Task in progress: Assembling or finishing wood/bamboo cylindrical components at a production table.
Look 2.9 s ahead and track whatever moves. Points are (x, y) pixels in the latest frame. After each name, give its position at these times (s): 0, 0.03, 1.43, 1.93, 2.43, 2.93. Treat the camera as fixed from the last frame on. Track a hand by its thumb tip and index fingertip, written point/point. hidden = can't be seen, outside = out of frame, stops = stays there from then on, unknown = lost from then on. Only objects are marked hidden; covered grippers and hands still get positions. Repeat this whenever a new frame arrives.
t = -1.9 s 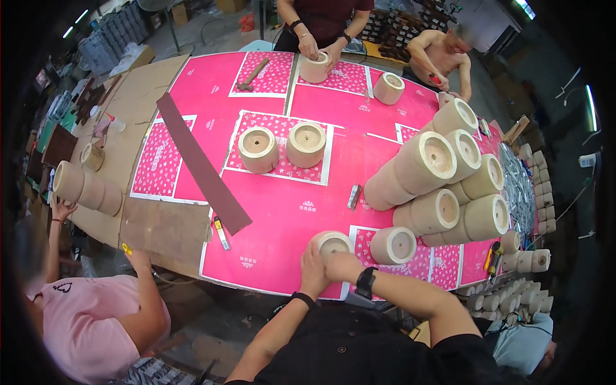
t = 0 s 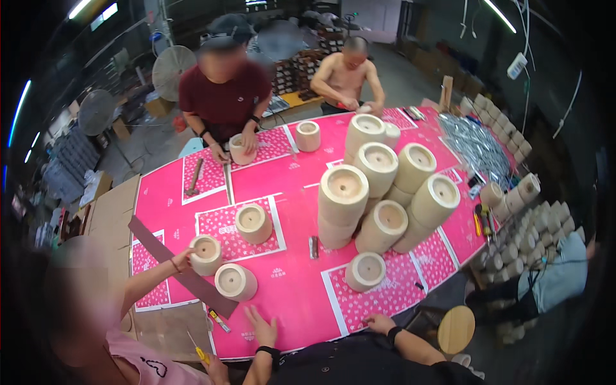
pale wooden cylinder with recessed top: (365, 271) (365, 271) (369, 270) (346, 288) (336, 298) (331, 294)
left hand: (274, 318)/(254, 305) (278, 324)/(260, 310) (353, 267)/(341, 256) (328, 299)/(313, 287) (341, 316)/(314, 292) (346, 309)/(313, 296)
right hand: (366, 324)/(364, 321) (366, 323)/(364, 320) (403, 297)/(400, 289) (397, 297)/(393, 291) (359, 296)/(350, 295) (324, 307)/(324, 307)

